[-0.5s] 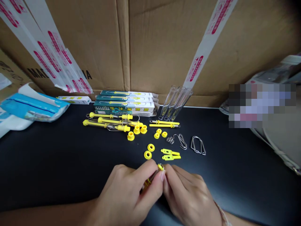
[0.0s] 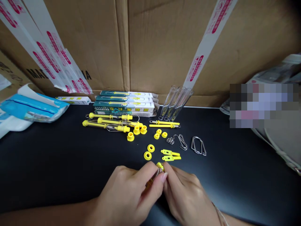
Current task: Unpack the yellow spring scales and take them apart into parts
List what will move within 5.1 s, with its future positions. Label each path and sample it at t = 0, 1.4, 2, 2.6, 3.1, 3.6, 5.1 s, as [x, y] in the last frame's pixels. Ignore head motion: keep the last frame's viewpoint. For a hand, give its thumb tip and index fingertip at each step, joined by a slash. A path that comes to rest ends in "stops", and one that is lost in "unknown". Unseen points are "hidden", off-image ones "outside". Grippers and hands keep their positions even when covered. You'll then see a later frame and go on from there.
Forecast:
yellow scale rod with spring and slotted end piece: [157, 171] [155, 170] [148, 167] [152, 163] [152, 165] [151, 170] [157, 181]
left hand: [159, 174]/[152, 191] [160, 176]/[155, 194] [152, 159]/[150, 178] [137, 166]/[149, 171] [138, 164]/[149, 169] [140, 167]/[149, 176] [156, 170]/[153, 193]
right hand: [163, 173]/[160, 186] [163, 170]/[152, 159] [161, 164]/[152, 160] [153, 172]/[154, 181] [154, 169]/[161, 183] [154, 177]/[165, 190] [164, 183]/[165, 201]

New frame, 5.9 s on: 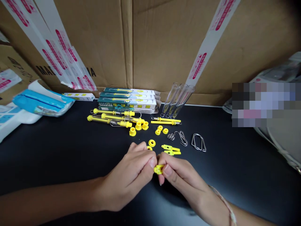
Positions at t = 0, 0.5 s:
yellow scale rod with spring and slotted end piece: [156, 168] [149, 160]
left hand: [156, 158]/[151, 180] [153, 162]/[149, 169]
right hand: [160, 164]/[162, 185] [157, 161]/[154, 174]

